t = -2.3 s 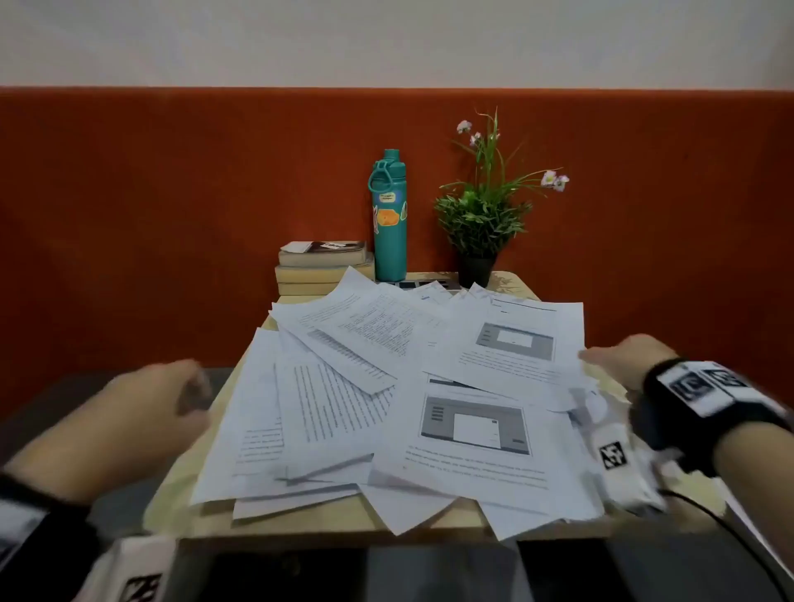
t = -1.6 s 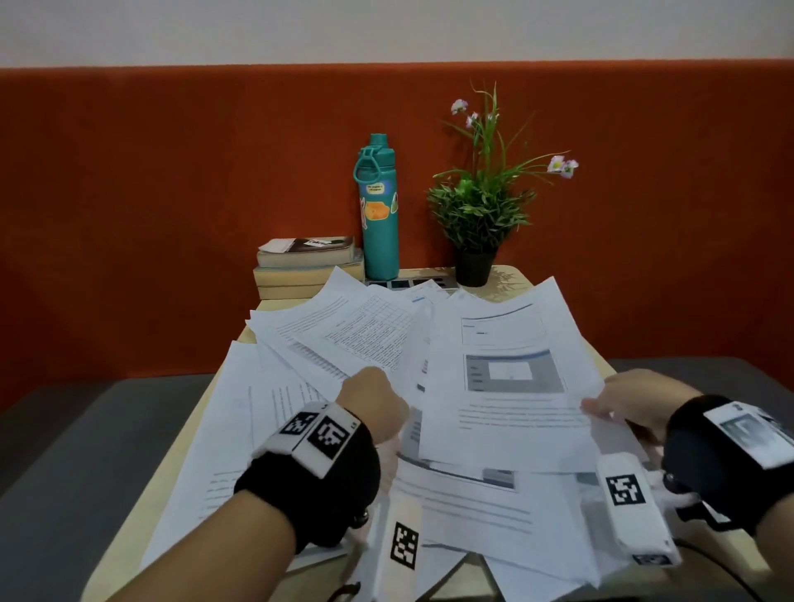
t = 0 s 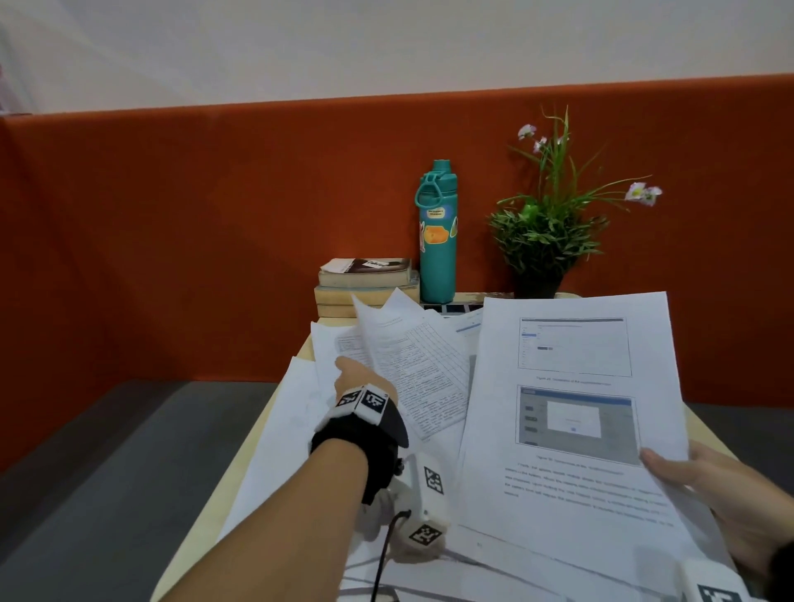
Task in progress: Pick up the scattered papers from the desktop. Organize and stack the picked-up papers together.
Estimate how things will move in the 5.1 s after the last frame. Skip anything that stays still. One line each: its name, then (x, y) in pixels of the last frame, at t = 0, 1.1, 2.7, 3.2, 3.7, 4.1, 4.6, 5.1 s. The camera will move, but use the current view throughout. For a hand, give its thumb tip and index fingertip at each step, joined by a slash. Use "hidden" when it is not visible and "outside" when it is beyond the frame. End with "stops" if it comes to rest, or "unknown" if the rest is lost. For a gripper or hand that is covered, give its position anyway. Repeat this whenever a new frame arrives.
stack of printed papers: (577, 428) (514, 396) hidden (596, 388) (601, 395) (607, 383) (635, 375) (529, 412)
sheets with printed checklist table: (419, 379) (502, 377) hidden hidden hidden hidden hidden hidden
pair of printed text sheets: hidden hidden (421, 421) (402, 438) (381, 472) (385, 391) (309, 222) (424, 413)
left hand: (374, 386)/(353, 372) (425, 367)/(418, 357) (408, 396)/(416, 349) (397, 406)/(389, 366) (360, 413)/(357, 388) (322, 369)/(326, 370) (205, 266)/(211, 245) (344, 339)/(354, 335)
right hand: (640, 462)/(624, 454) (562, 355)/(549, 342) unknown

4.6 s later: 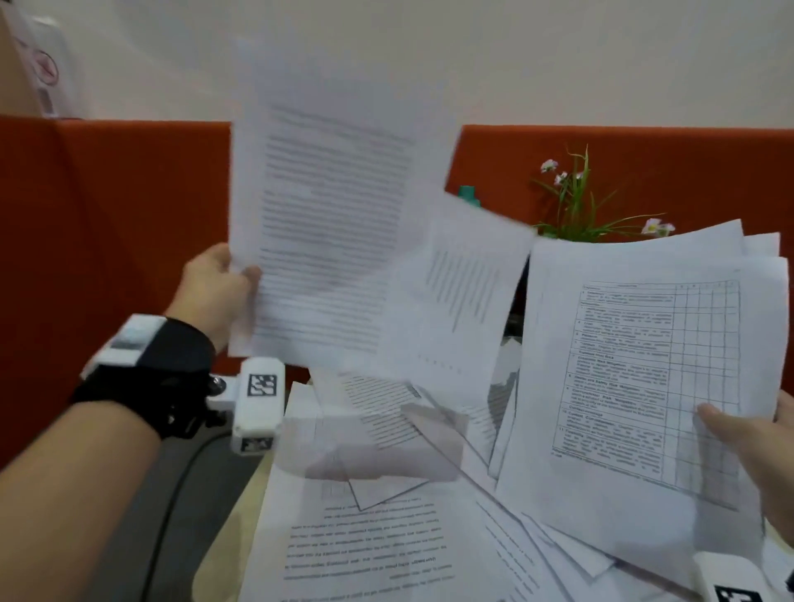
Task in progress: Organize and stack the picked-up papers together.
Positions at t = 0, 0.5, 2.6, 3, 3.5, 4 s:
stack of printed papers: (651, 397) (552, 426) hidden hidden hidden hidden
pair of printed text sheets: (360, 236) (463, 415) hidden hidden hidden hidden
left hand: (258, 270)/(263, 251) (377, 346)/(385, 344) unknown
right hand: (693, 404)/(700, 384) (595, 422)/(576, 408) unknown

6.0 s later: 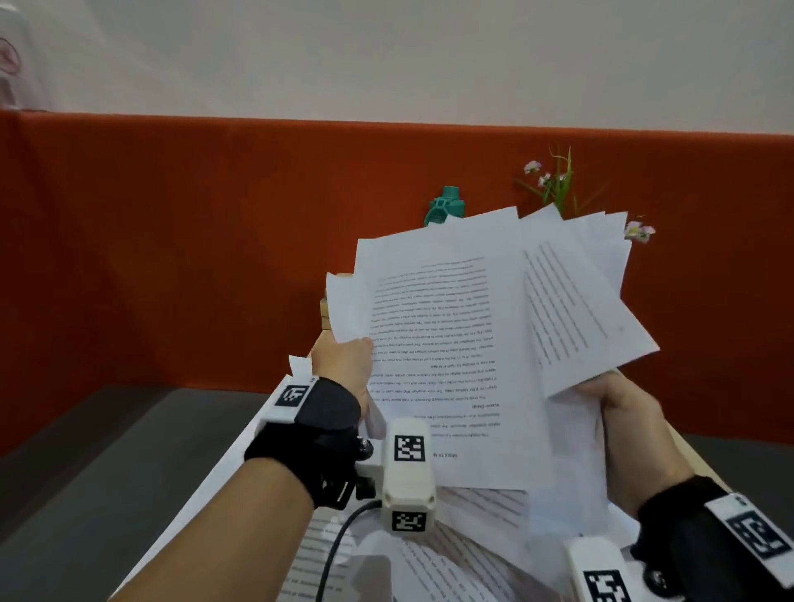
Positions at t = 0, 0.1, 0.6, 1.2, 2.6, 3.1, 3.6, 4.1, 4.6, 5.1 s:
stack of printed papers: (490, 360) (485, 367) (493, 368) (518, 383) (520, 379) (532, 394) (530, 391) (531, 384) (545, 358) (491, 369)
bunch of printed text sheets: (447, 348) (441, 354) (460, 361) (481, 370) hidden hidden hidden hidden hidden hidden
single printed text sheet: (577, 304) (565, 305) (595, 320) (322, 198) (492, 379) (507, 395) (505, 393) (501, 385) (522, 358) hidden
sheets with text and small table: (368, 410) (368, 410) (368, 410) (368, 410) (368, 410) (368, 410) (355, 417) (353, 381) (354, 208) (464, 346)
left hand: (370, 344)/(372, 336) (371, 357)/(373, 341) (368, 323)/(389, 342) (262, 223)/(234, 228) (466, 396)/(441, 391) (263, 424)/(250, 418) (342, 411)/(285, 391) (328, 386)/(322, 377) (274, 242)/(273, 228) (394, 379)/(392, 354)
right hand: (569, 372)/(545, 362) (598, 336)/(519, 338) (540, 419)/(541, 424) (554, 417)/(553, 393) (544, 424)/(534, 400) (551, 435)/(549, 420) (551, 436)/(546, 417) (534, 428)/(540, 407) (538, 404)/(533, 389) (549, 359)/(517, 359)

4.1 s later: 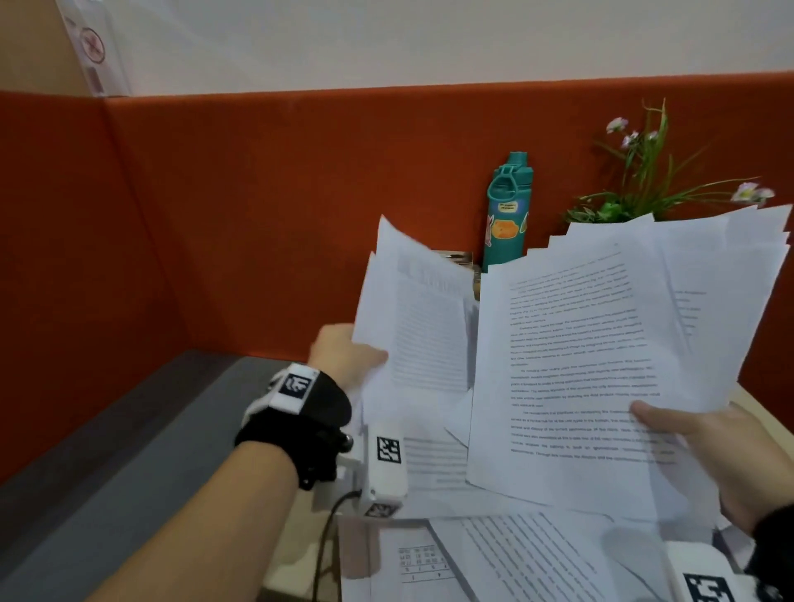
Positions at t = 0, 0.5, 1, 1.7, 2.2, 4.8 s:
stack of printed papers: (614, 366) (633, 338) (570, 348) (646, 358) (663, 367) (664, 382)
single printed text sheet: (577, 366) (605, 338) hidden hidden hidden hidden
sheets with text and small table: (422, 354) (436, 165) (548, 320) hidden hidden hidden
sheets with blue-striped figures: hidden hidden hidden hidden (461, 374) (456, 324)
left hand: (392, 358)/(384, 350) (344, 209)/(342, 196) (461, 354)/(458, 328) (464, 456)/(412, 414) (392, 423)/(372, 417) (410, 340)/(413, 334)
right hand: (618, 414)/(622, 392) (623, 388)/(615, 372) (644, 339)/(602, 338) (691, 387)/(693, 358) (723, 398)/(698, 362) (683, 410)/(702, 376)

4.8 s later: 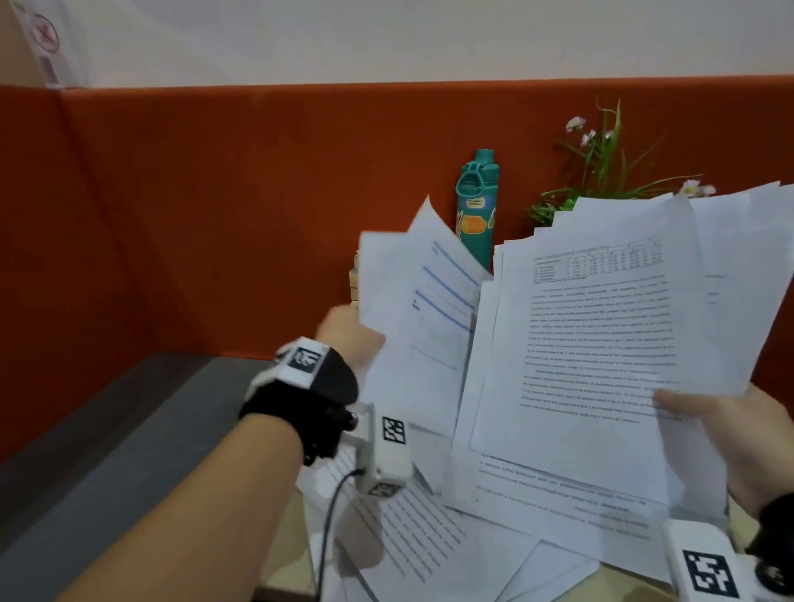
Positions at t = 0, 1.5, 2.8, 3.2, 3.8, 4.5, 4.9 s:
stack of printed papers: (614, 366) (609, 355) hidden hidden (602, 360) stops
sheets with blue-striped figures: (422, 317) (603, 336) hidden hidden hidden hidden hidden
sheets with dark gray figure: hidden (417, 407) (406, 434) (424, 454) (391, 454) (409, 445) (400, 382)
left hand: (377, 333)/(381, 327) (395, 395)/(360, 412) (366, 372)/(358, 366) (402, 413)/(375, 410) (329, 430)/(312, 421) (374, 429)/(340, 415) (361, 390)/(357, 376)
right hand: (629, 391)/(648, 360) (639, 373)/(641, 339) unknown

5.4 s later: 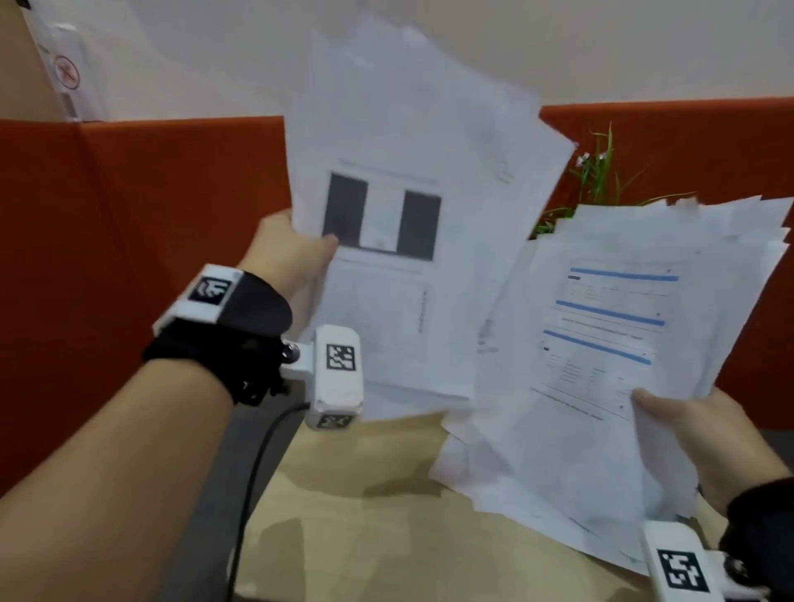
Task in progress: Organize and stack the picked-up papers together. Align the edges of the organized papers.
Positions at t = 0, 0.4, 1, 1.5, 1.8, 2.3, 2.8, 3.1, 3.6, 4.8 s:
stack of printed papers: (608, 366) (538, 362) (528, 274) (518, 302) (519, 300) (518, 313) (506, 325) (502, 349) (512, 266) (495, 318)
sheets with dark gray figure: (403, 223) (475, 361) hidden hidden hidden hidden hidden hidden hidden hidden
left hand: (333, 235)/(328, 217) (436, 351)/(410, 336) (456, 283)/(422, 242) (475, 268)/(432, 226) (455, 223)/(408, 195) (452, 283)/(414, 243) (458, 306)/(447, 281) (478, 311)/(471, 305) (456, 238)/(449, 229) (422, 216)/(408, 143)
right hand: (630, 390)/(627, 366) (600, 374)/(582, 357) (568, 305)/(565, 281) (597, 265)/(612, 248) (643, 219)/(671, 210) (621, 217)/outside (564, 205)/(583, 136) (494, 244)/(519, 166) (571, 266)/(581, 241) (575, 250)/(593, 227)

